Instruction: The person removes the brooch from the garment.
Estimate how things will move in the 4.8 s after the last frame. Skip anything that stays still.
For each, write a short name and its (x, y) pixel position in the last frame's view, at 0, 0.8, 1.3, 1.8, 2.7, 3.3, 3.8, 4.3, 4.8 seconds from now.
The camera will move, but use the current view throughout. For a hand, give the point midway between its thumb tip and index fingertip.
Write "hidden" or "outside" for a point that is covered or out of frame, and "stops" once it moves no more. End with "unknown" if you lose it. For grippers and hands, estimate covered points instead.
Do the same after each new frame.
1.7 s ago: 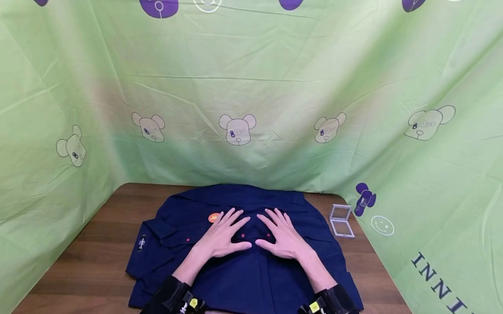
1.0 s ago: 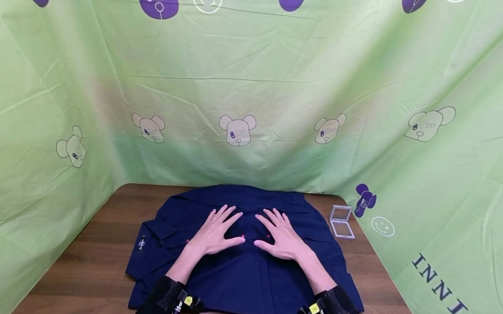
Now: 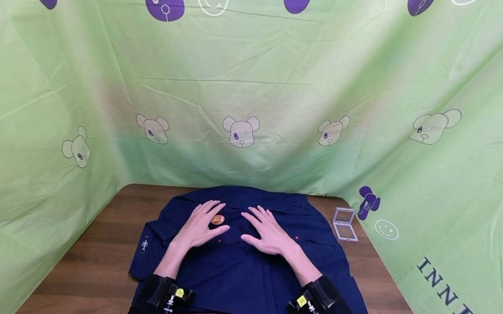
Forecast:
left hand: (231, 217) (216, 211) (211, 211) (211, 214) (213, 217) (213, 218) (215, 215) stops
right hand: (247, 227) (233, 220) (226, 220) (223, 219) (219, 222) (220, 222) (220, 218) stops

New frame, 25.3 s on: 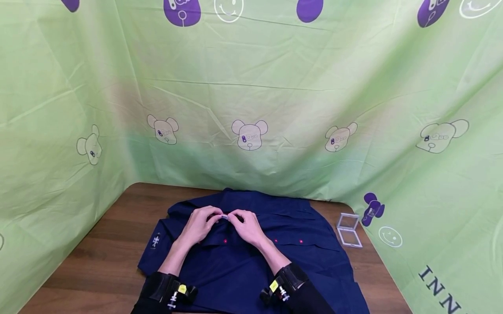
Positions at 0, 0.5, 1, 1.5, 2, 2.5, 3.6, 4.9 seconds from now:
left hand: (226, 217) (227, 217) (227, 216) (227, 215) (225, 218) (226, 224) (225, 224) (221, 227)

